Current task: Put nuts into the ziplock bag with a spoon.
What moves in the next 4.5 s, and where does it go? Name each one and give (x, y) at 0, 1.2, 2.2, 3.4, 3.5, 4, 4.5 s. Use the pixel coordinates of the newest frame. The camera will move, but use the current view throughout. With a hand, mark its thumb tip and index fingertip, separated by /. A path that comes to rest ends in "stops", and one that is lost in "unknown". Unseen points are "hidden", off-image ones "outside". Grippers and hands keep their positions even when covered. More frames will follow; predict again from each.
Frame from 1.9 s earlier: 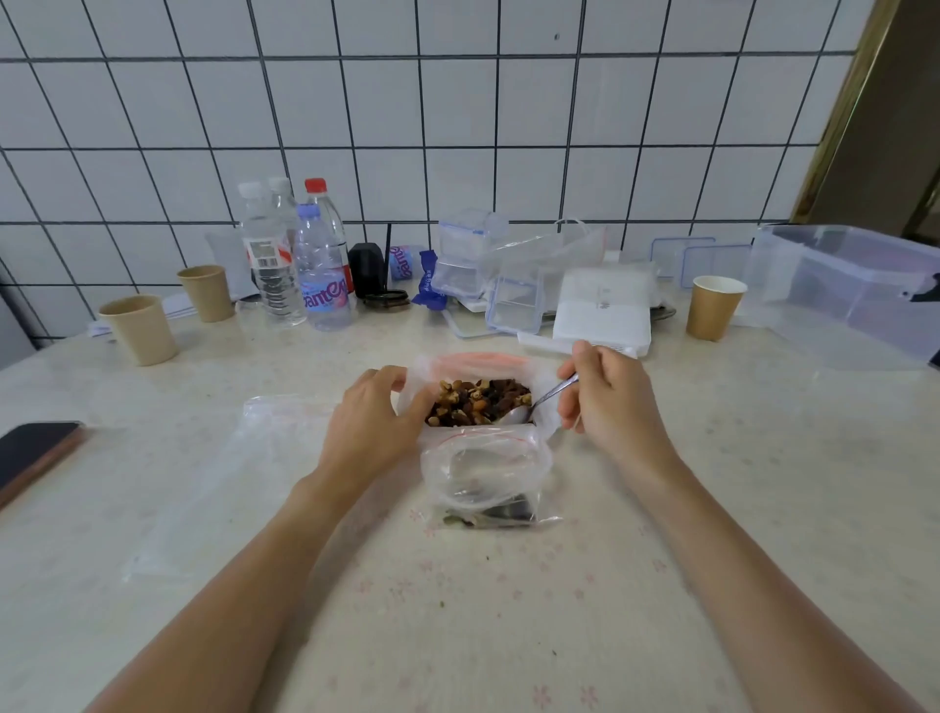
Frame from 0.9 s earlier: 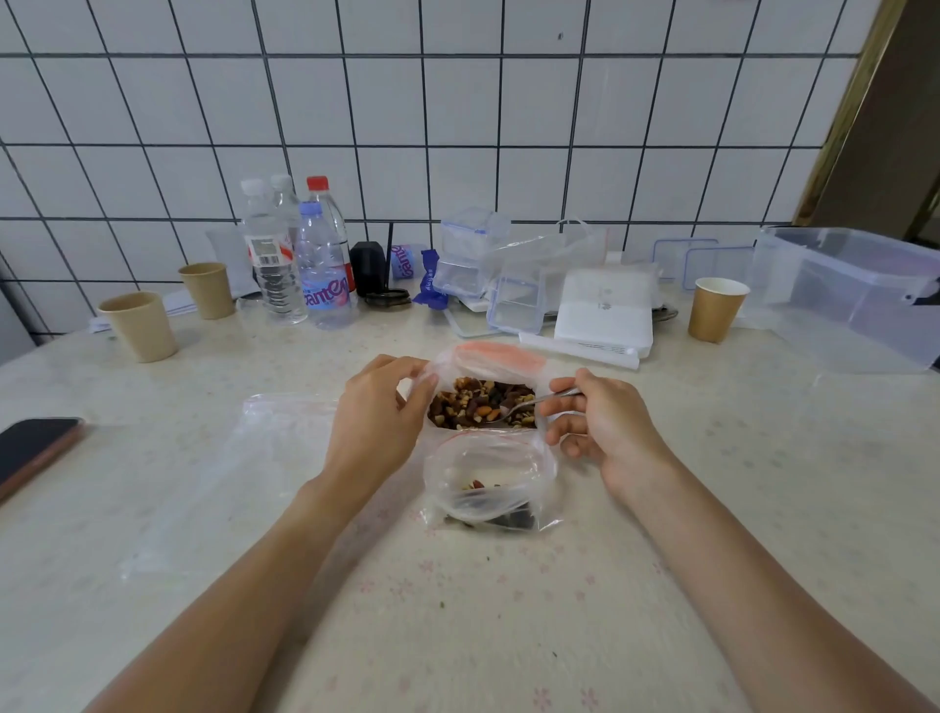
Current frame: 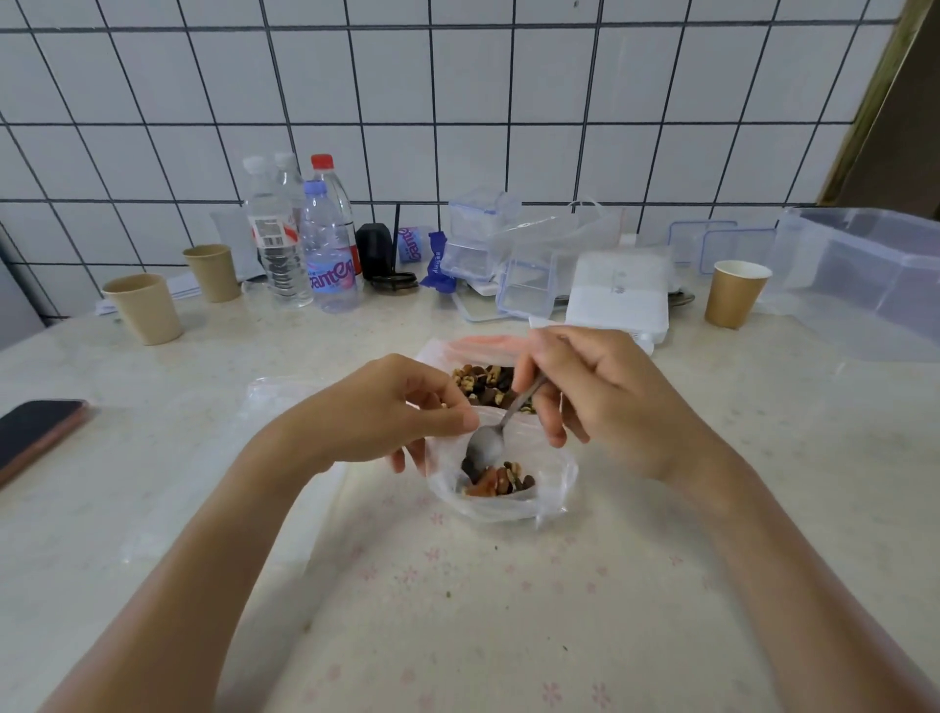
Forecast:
metal spoon: (511, 410) (537, 392) (534, 385) (556, 409) (561, 411) (558, 366) (545, 387)
left hand: (479, 411)/(472, 427) (437, 362)/(431, 368) (441, 360)/(432, 358) (470, 415)/(461, 429) (467, 414)/(458, 426) (444, 363)/(399, 394) (431, 378)/(412, 409)
right hand: (534, 329)/(522, 388) (574, 356)/(549, 380) (575, 365)/(545, 380) (555, 318)/(565, 386) (558, 316)/(573, 389) (631, 303)/(602, 345) (580, 348)/(555, 376)

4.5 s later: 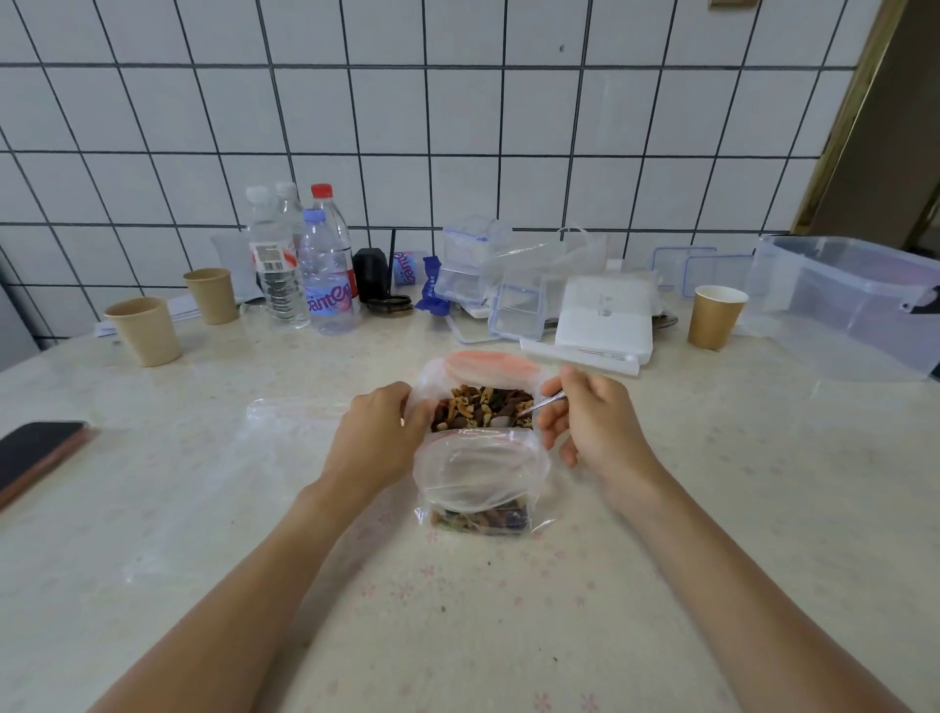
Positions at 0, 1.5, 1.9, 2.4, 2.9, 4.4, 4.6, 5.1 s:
metal spoon: (535, 407) (538, 384) (501, 431) (537, 382) (531, 399) (520, 396) (520, 395) (542, 391)
left hand: (426, 398)/(408, 428) (459, 422)/(422, 447) (458, 429)/(454, 445) (418, 358)/(393, 380) (434, 376)/(443, 385) (435, 356)/(451, 354) (438, 359)/(447, 356) (464, 399)/(436, 434)
right hand: (568, 370)/(545, 396) (591, 331)/(567, 365) (523, 364)/(512, 416) (599, 335)/(573, 367) (556, 361)/(535, 393) (566, 376)/(535, 390) (572, 375)/(542, 387) (591, 325)/(571, 365)

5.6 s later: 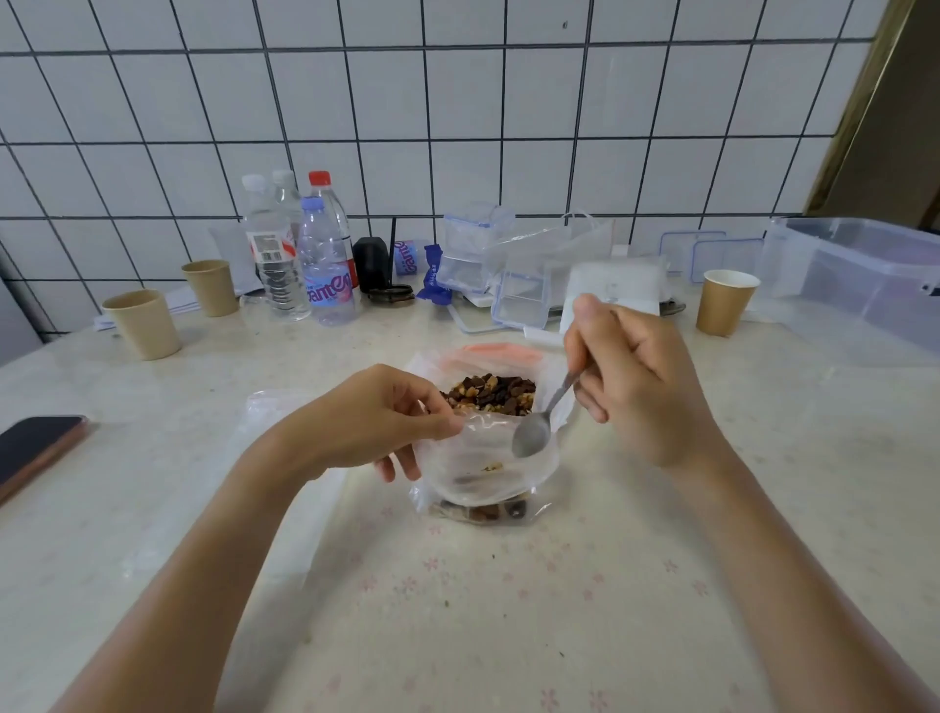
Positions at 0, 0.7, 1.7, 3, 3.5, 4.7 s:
metal spoon: (552, 403) (553, 379) (538, 393) (554, 391) (560, 405) (515, 391)
left hand: (466, 417)/(454, 436) (424, 375)/(414, 390) (430, 360)/(433, 355) (473, 406)/(449, 435) (467, 399)/(459, 422) (445, 337)/(461, 337)
right hand: (583, 298)/(581, 371) (618, 316)/(592, 357) (580, 363)/(549, 385) (593, 321)/(580, 363) (573, 308)/(583, 385) (553, 361)/(526, 385)

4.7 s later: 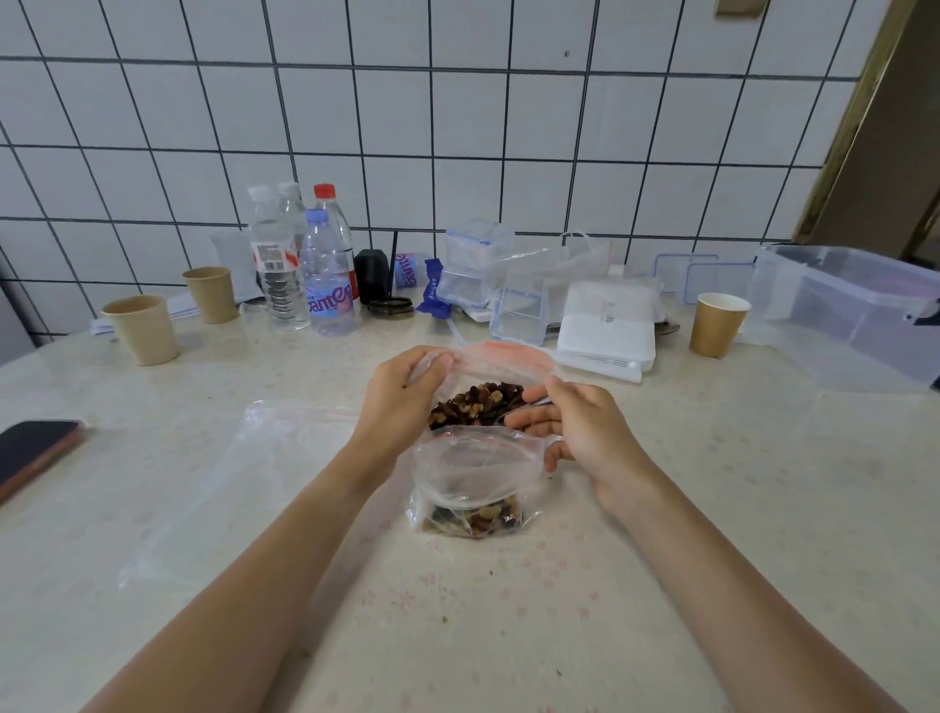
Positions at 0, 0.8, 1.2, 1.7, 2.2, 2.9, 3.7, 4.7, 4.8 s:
metal spoon: (514, 407) (517, 408) (518, 403) (546, 376) (507, 419) (544, 398) (516, 415) (520, 395) (526, 383)
left hand: (446, 352)/(462, 353) (435, 354)/(461, 349) (431, 353)/(456, 347) (434, 355)/(430, 356) (461, 421)/(457, 433) (427, 376)/(389, 408) (422, 375)/(428, 385) (420, 368)/(427, 367) (418, 362)/(420, 362)
right hand: (552, 379)/(524, 401) (562, 390)/(531, 403) (569, 387)/(539, 397) (608, 342)/(577, 366) (547, 342)/(526, 402) (597, 343)/(569, 385) (553, 391)/(525, 407) (566, 382)/(536, 392) (577, 370)/(546, 380)

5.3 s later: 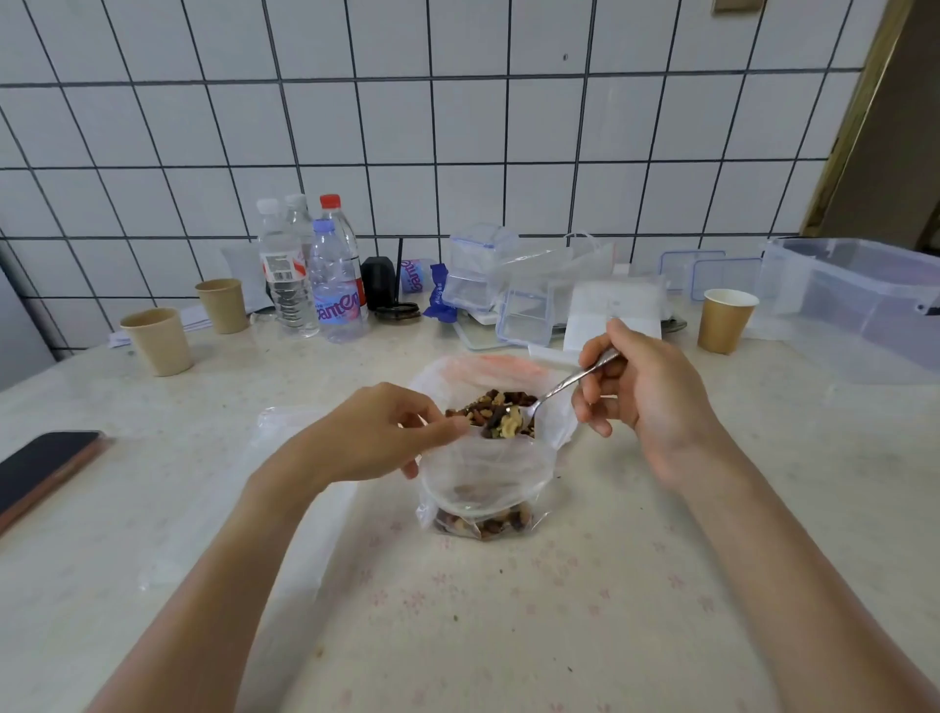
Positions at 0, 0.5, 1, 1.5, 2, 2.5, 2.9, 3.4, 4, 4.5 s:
metal spoon: (555, 391) (558, 431) (545, 394) (529, 415) (529, 414) (538, 404) (550, 371) (529, 420) (546, 383) (532, 415)
left hand: (470, 417)/(447, 446) (474, 425)/(470, 443) (439, 383)/(398, 421) (434, 387)/(437, 399) (433, 381)/(444, 383) (427, 373)/(431, 377) (443, 371)/(418, 387) (471, 433)/(470, 450) (457, 424)/(448, 450) (443, 403)/(409, 428)
right hand: (609, 324)/(583, 368) (569, 341)/(577, 409) (599, 344)/(573, 382) (559, 381)/(537, 410) (563, 388)/(540, 408) (587, 381)/(562, 395) (608, 341)/(581, 365) (563, 335)/(553, 391) (612, 327)/(587, 367) (563, 368)/(545, 406)

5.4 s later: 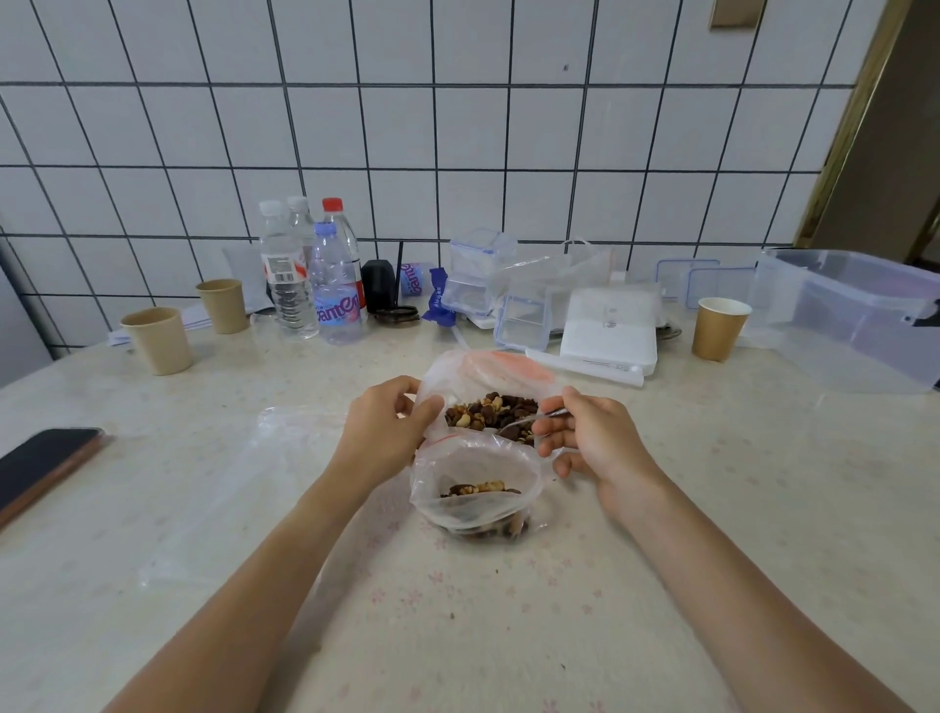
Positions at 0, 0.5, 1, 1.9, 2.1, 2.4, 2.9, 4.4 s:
metal spoon: (529, 419) (541, 385) (547, 421) (540, 397) (543, 394) (529, 404) (523, 407) (520, 426)
left hand: (437, 390)/(434, 390) (442, 384)/(402, 406) (474, 432)/(462, 450) (443, 370)/(410, 360) (480, 373)/(453, 345) (485, 355)/(486, 360) (485, 339)/(492, 337) (461, 427)/(458, 441)
right hand: (569, 395)/(542, 413) (595, 354)/(568, 378) (585, 341)/(573, 389) (592, 348)/(567, 384) (574, 350)/(560, 385) (553, 371)/(538, 398) (560, 381)/(536, 397) (556, 349)/(542, 408)

